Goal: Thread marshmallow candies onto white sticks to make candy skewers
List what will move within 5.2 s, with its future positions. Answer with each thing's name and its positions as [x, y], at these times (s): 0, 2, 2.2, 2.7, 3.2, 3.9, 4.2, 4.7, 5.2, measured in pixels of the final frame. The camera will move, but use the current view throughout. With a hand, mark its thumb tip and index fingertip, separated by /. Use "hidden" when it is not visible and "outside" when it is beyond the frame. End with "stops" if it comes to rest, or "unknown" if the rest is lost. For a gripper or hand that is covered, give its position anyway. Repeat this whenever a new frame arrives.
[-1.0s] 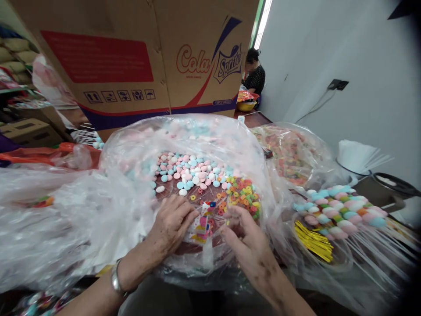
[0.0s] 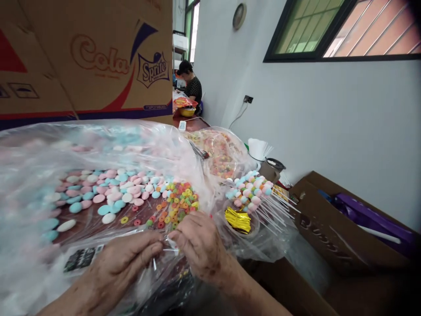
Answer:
clear printed candy wrapper: [161, 248] [141, 253] [135, 257] [129, 263] [139, 261] [137, 275] [132, 285] [131, 283] [128, 268]
pastel marshmallow skewer: hidden hidden [202, 217] [190, 225] [183, 237] [167, 257] [165, 262] [157, 273] [158, 254]

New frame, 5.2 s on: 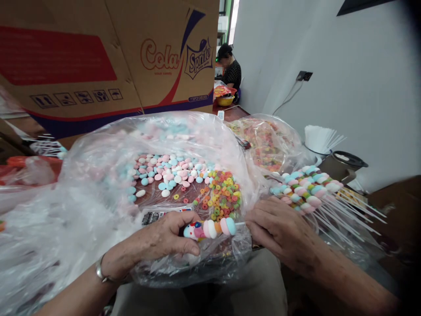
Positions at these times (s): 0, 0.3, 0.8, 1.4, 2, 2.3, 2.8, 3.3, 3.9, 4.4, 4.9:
clear printed candy wrapper: [186, 233] [185, 234] [190, 239] [194, 246] [189, 268] [189, 258] [191, 258] [197, 244] [178, 244] [178, 257] [190, 277]
pastel marshmallow skewer: [209, 229] [207, 229] [208, 234] [202, 240] [197, 259] [195, 253] [194, 254] [198, 242] [180, 241] [180, 254] [194, 274]
left hand: [202, 254]/[202, 238] [202, 254]/[200, 239] [211, 263]/[204, 244] [215, 271]/[205, 251] [223, 260]/[220, 254] [218, 224]/[214, 239] [209, 217]/[206, 239] [207, 210]/[198, 231] [190, 214]/[187, 225] [197, 221]/[195, 236] [223, 253]/[216, 266]
right hand: [251, 218]/[252, 234] [248, 217]/[249, 230] [246, 220]/[251, 236] [233, 224]/[239, 235] [215, 232]/[220, 239] [225, 209]/[221, 212] [216, 213]/[217, 223] [214, 202]/[218, 216] [190, 220]/[195, 226] [194, 235]/[191, 227] [220, 235]/[217, 251]

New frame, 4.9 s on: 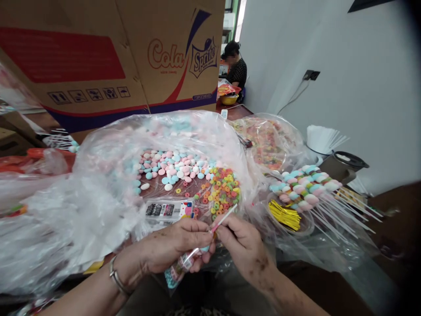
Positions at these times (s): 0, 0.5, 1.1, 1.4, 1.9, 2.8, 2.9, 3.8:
clear printed candy wrapper: [189, 259] [185, 265] [194, 227] [191, 227] [191, 230] [206, 240] [198, 241] [179, 251]
pastel marshmallow skewer: [192, 256] [189, 264] [196, 226] [193, 225] [193, 228] [207, 238] [200, 238] [184, 250]
gold twist tie: hidden hidden hidden hidden hidden [210, 208] [200, 207] hidden
left hand: [219, 238]/[213, 252] [226, 247]/[208, 263] [210, 220]/[206, 232] [206, 210]/[195, 220] [203, 213]/[197, 224] [218, 217]/[211, 225] [212, 216]/[205, 223] [208, 248]/[212, 249]
right hand: [218, 225]/[214, 239] [218, 253]/[209, 240] [278, 204]/[273, 209] [289, 210]/[280, 207] [293, 208]/[283, 199] [224, 212]/[220, 221] [216, 215]/[214, 228] unknown

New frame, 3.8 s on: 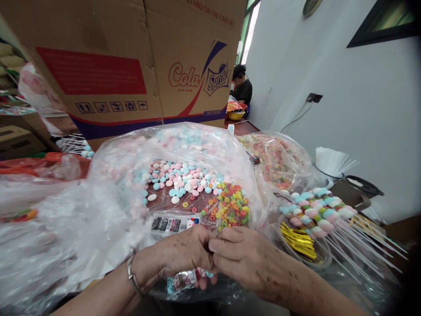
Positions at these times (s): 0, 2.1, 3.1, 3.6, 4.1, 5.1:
clear printed candy wrapper: [174, 225] [174, 225] [195, 230] [217, 239] [222, 248] [196, 239]
left hand: [222, 276]/[226, 278] [141, 251]/[138, 253] [200, 234]/[201, 213] unknown

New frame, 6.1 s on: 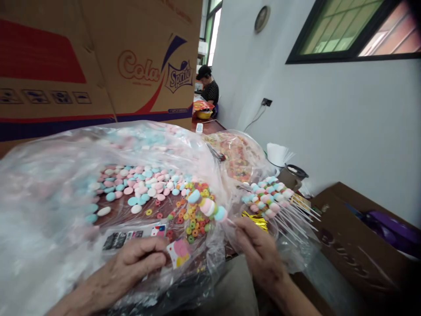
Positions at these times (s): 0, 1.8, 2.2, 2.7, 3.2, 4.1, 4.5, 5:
clear printed candy wrapper: [161, 262] [166, 270] [167, 279] [162, 278] [164, 274] [150, 234] [156, 230] [128, 253]
pastel marshmallow skewer: [209, 208] [179, 235] [183, 238] [175, 239] [171, 239] [149, 209] [152, 205] [194, 215]
white marshmallow: hidden [244, 175] [206, 215] [192, 218] [182, 221] [149, 188] [153, 185] [177, 214]
left hand: [170, 254]/[167, 270] [166, 269]/[168, 283] [168, 273]/[169, 290] [159, 272]/[157, 295] [161, 274]/[164, 287] [149, 238]/[149, 254] [155, 235]/[159, 246] [126, 256]/[131, 258]
right hand: [234, 229]/[225, 231] [243, 175]/[239, 173] [207, 217]/[202, 215] [192, 222]/[184, 221] [185, 230]/[175, 230] [176, 221]/[173, 221] [144, 250]/[139, 246] [217, 222]/[208, 223]

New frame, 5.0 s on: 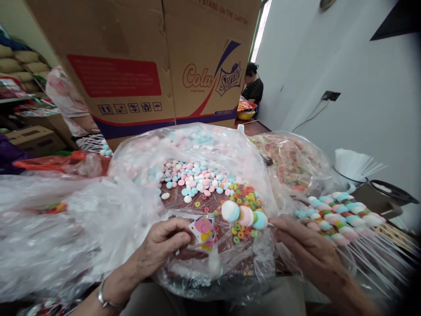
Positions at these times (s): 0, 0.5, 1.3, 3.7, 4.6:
clear printed candy wrapper: [191, 234] [192, 240] [195, 237] [204, 235] [211, 236]
pastel marshmallow skewer: [246, 216] [236, 232] [236, 233] [228, 239] [223, 235]
white marshmallow: [228, 211] [217, 231] [217, 233] hidden hidden
left hand: [191, 236]/[192, 239] [196, 241]/[196, 245] [194, 232]/[193, 238] [219, 248]/[221, 238] [222, 246]/[235, 234]
right hand: [274, 230]/[261, 227] [272, 233]/[263, 241] [277, 233]/[269, 238] unknown

